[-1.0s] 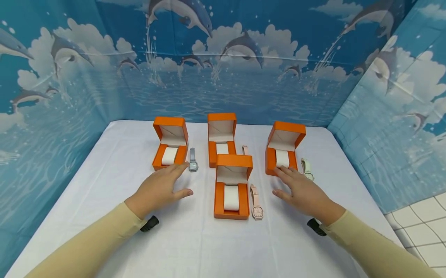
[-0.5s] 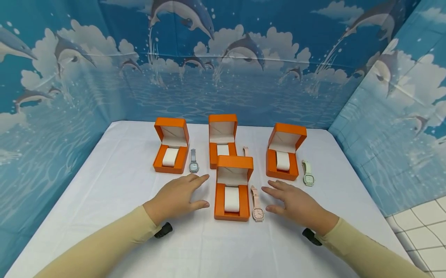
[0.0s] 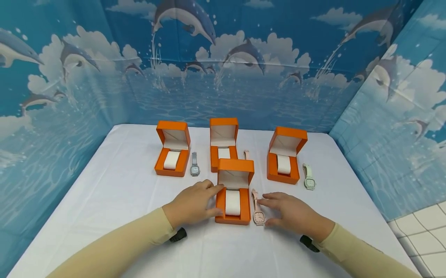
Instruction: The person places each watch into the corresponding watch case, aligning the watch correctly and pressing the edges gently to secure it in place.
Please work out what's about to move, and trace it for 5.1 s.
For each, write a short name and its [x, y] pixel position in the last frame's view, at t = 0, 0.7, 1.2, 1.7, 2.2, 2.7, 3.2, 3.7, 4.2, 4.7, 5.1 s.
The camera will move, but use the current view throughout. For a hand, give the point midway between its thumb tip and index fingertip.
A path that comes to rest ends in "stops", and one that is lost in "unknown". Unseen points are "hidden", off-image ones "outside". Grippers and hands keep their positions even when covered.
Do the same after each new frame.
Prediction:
pink wristwatch: [259, 215] [259, 215] [259, 215] [258, 215] [256, 215] [257, 213] [259, 211] [259, 205] [258, 203] stops
left hand: [231, 199] [236, 199] [237, 202] [237, 203] [237, 203] [237, 203] [238, 204] [239, 204] [238, 204] [238, 203] [239, 200]
right hand: [268, 214] [266, 220] [265, 219] [264, 220] [264, 220] [263, 219] [266, 216] [266, 209] [265, 208] stops

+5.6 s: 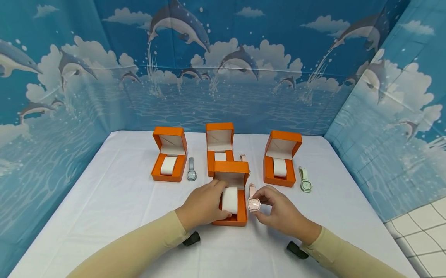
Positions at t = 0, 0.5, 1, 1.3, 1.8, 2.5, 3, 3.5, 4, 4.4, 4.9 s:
pink wristwatch: [254, 203] [257, 198] [259, 186] [257, 181] [252, 175] [246, 173] [245, 172] [244, 170] stops
white watch cushion: [230, 200] [228, 195] [230, 185] [231, 179] [233, 174] [234, 172] [233, 171] [233, 169] stops
left hand: [236, 200] [236, 195] [236, 185] [236, 179] [238, 174] [239, 171] [239, 170] [238, 167] stops
right hand: [260, 207] [263, 203] [265, 192] [263, 186] [258, 180] [253, 177] [251, 175] [251, 173] [249, 172] [249, 167] [252, 166]

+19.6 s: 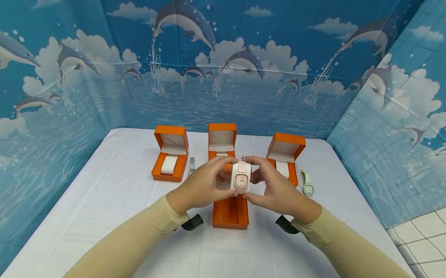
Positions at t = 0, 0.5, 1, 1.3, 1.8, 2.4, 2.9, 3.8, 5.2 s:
pink wristwatch: [241, 180] [240, 182] [238, 188] [236, 193] [235, 199] [233, 203] stops
white watch cushion: [240, 177] [239, 180] [238, 187] [236, 192] [235, 198] [233, 203] stops
left hand: [245, 176] [243, 180] [242, 187] [240, 194] [239, 198] [237, 202] stops
right hand: [250, 176] [250, 181] [250, 187] [246, 193] [247, 199] [244, 205] stops

